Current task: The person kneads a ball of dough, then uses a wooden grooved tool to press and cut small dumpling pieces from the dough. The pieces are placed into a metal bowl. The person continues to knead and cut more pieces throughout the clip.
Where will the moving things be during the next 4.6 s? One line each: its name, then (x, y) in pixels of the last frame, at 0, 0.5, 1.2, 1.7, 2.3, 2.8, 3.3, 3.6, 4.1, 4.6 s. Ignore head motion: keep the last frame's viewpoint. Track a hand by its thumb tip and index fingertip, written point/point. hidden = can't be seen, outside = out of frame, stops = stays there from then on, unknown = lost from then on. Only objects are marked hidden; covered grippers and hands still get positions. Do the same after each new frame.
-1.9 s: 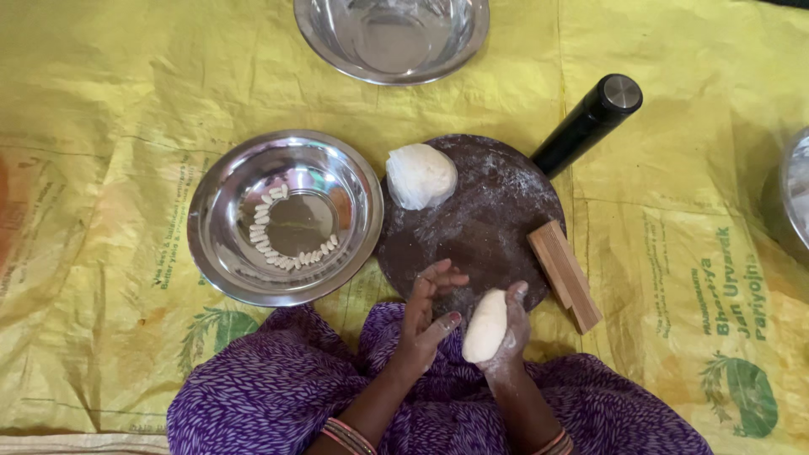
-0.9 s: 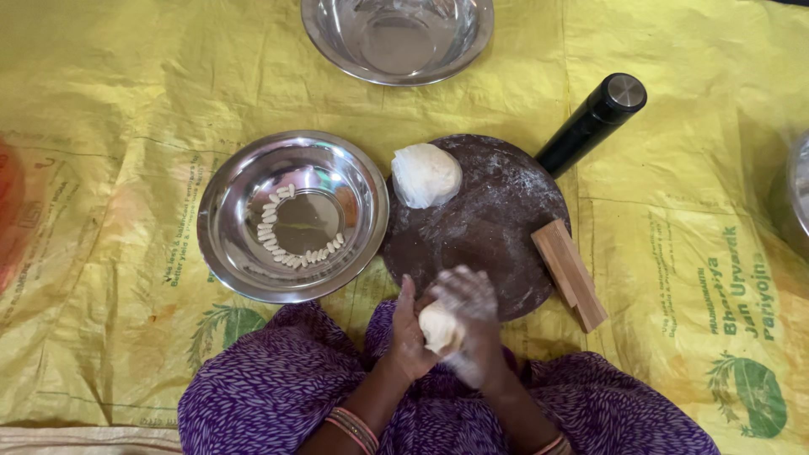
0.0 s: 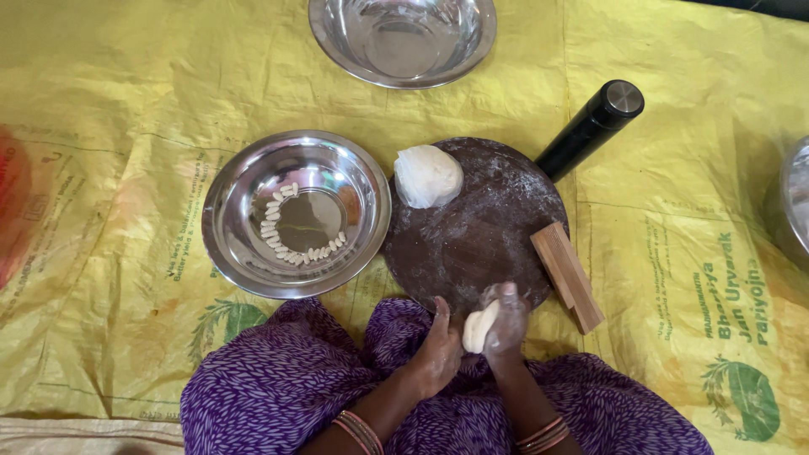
palm-sized lump of white dough: (480, 327) (441, 294) (429, 366) (492, 332) (461, 284) (469, 340) (464, 340) (461, 340) (502, 315) (432, 296)
left hand: (436, 298)/(478, 309) (392, 296)/(432, 264) (395, 280)/(442, 272) (419, 280)/(424, 272) (416, 279)/(437, 275) (450, 291)/(481, 303) (406, 283)/(426, 269) (416, 293)/(437, 280) (416, 279)/(435, 269) (422, 282)/(440, 281)
right hand: (510, 291)/(491, 298) (434, 353)/(433, 310) (402, 389)/(409, 331) (549, 293)/(510, 303) (487, 325)/(457, 295) (507, 308)/(483, 275) (438, 331)/(437, 305) (455, 306)/(459, 311) (557, 302)/(519, 298) (452, 324)/(451, 308)

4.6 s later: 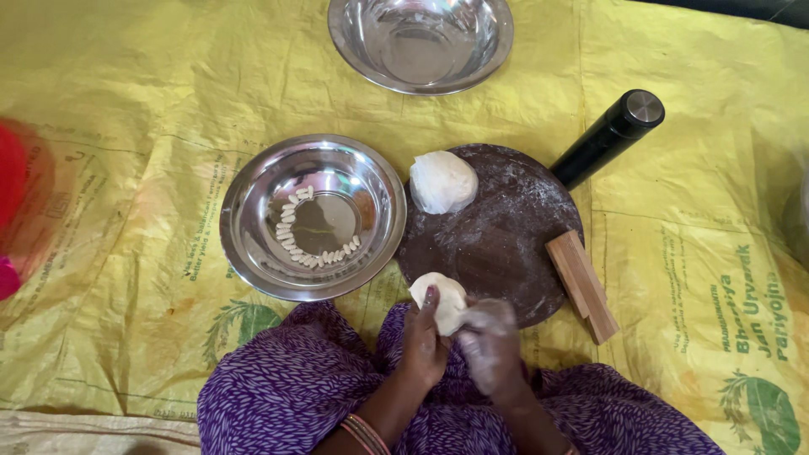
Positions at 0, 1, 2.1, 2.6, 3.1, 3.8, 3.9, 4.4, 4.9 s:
palm-sized lump of white dough: (439, 302) (473, 322) (473, 330) (464, 315) (481, 328) (508, 340) (514, 341) (489, 313) (479, 350)
left hand: (429, 288)/(447, 287) (473, 348)/(445, 271) (497, 374)/(490, 286) (489, 322)/(484, 302) (486, 332)/(484, 291) (459, 326)/(440, 259) (456, 327)/(443, 263) (448, 292)/(471, 300) (466, 308)/(491, 323)
right hand: (459, 330)/(457, 314) (498, 309)/(467, 284) (490, 324)/(473, 308) (528, 310)/(461, 303) (529, 308)/(468, 298) (561, 303)/(517, 318) (571, 305)/(524, 312) (521, 343)/(499, 305) (522, 339)/(486, 289)

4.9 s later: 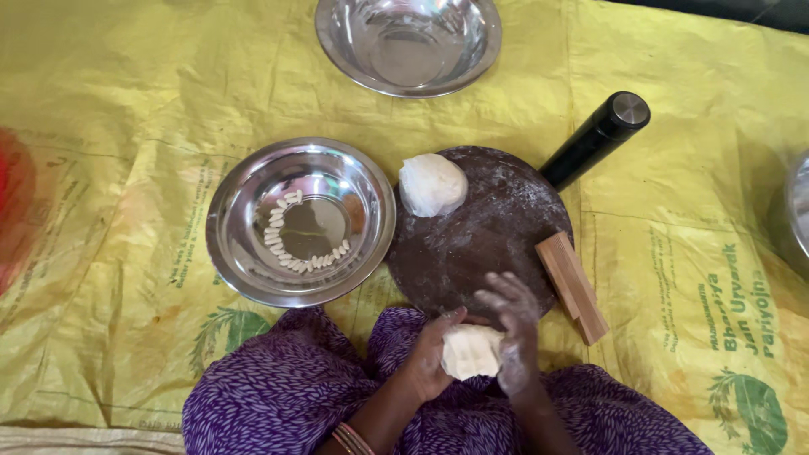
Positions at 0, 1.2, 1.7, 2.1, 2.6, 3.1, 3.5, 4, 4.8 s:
palm-sized lump of white dough: (471, 351) hidden (486, 339) (516, 339) (477, 316) (472, 311) (475, 310) (496, 320) (510, 335)
left hand: (459, 309)/(484, 323) (434, 306)/(443, 346) (439, 304)/(477, 318) (475, 343)/(483, 294) (483, 331)/(471, 291) (468, 312)/(463, 288) (465, 311)/(457, 282) (433, 310)/(462, 285) (449, 303)/(459, 291)
right hand: (513, 341)/(478, 290) (444, 361)/(450, 310) (489, 298)/(485, 310) (576, 298)/(540, 316) (545, 303)/(493, 280) (569, 309)/(563, 254) (507, 311)/(488, 272) (509, 302)/(501, 297) (577, 304)/(529, 306)

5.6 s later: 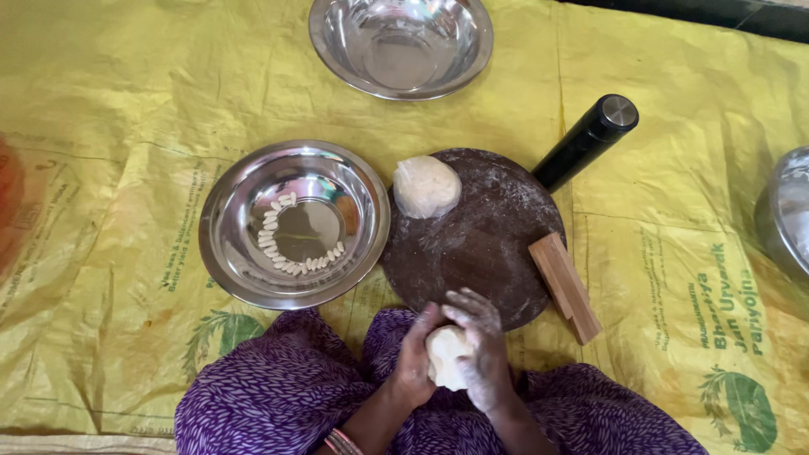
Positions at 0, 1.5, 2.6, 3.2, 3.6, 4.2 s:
palm-sized lump of white dough: (450, 356) (472, 329) (479, 336) (477, 327) (455, 324) (458, 321)
left hand: (428, 303)/(465, 314) (413, 302)/(446, 304) (488, 352)/(479, 311) (473, 350)/(463, 290) (452, 311)/(454, 303) (420, 298)/(445, 307)
right hand: (459, 361)/(448, 313) (467, 379)/(469, 340) (493, 324)/(494, 314) (530, 309)/(500, 302) (499, 323)/(495, 284) (482, 323)/(486, 308)

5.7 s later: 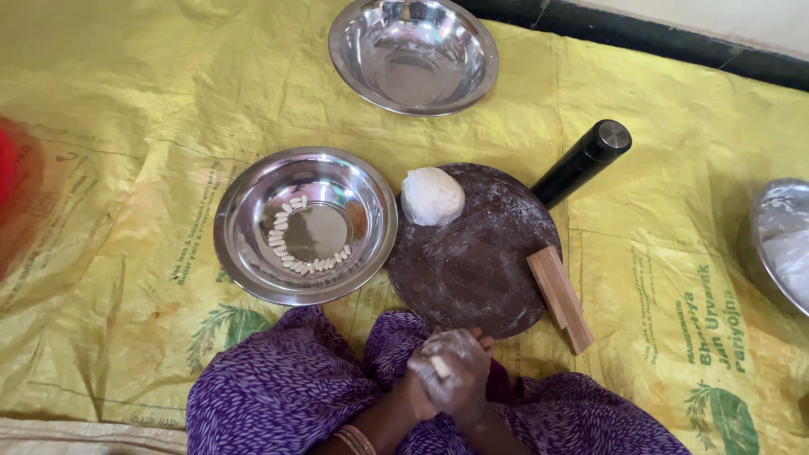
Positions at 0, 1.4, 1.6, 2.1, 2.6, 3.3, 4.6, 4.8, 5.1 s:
palm-sized lump of white dough: (441, 367) (438, 328) (424, 320) (450, 322) (426, 306) (431, 305) (450, 294) stops
tiny white dough pellet: hidden hidden hidden hidden hidden (458, 344) (408, 325) (416, 323) hidden
left hand: (443, 328)/(472, 332) (405, 298)/(445, 308) (385, 303)/(431, 301) (439, 307)/(462, 316) (440, 307)/(442, 305) (455, 317)/(438, 298) (363, 273)/(427, 252) (373, 271)/(437, 253) (416, 282)/(461, 272)
right hand: (417, 365)/(430, 351) (462, 339)/(463, 326) (455, 349)/(451, 323) (476, 336)/(475, 323) (479, 332)/(478, 320) (456, 348)/(461, 339) (409, 385)/(410, 343) (449, 374)/(432, 333) (403, 382)/(426, 318)

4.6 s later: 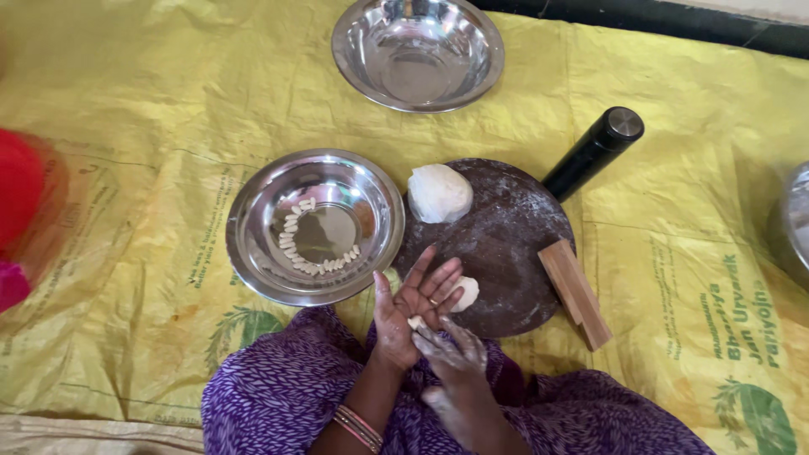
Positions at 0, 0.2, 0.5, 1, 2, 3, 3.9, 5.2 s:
tiny white dough pellet: (416, 322) (424, 320) hidden hidden (487, 330) (488, 309) hidden (480, 335)
left hand: (369, 272)/(433, 248) (379, 269)/(444, 249) (423, 279)/(469, 267) (462, 304)/(505, 317) (490, 346)/(500, 324) (454, 300)/(446, 292) (468, 304)/(492, 308) (423, 278)/(486, 274)
right hand: (418, 382)/(419, 340) (458, 371)/(441, 329) (412, 378)/(435, 314) (470, 328)/(475, 296) (495, 332)/(504, 295) (537, 323)/(509, 301) (465, 329)/(472, 298) (511, 334)/(506, 285)

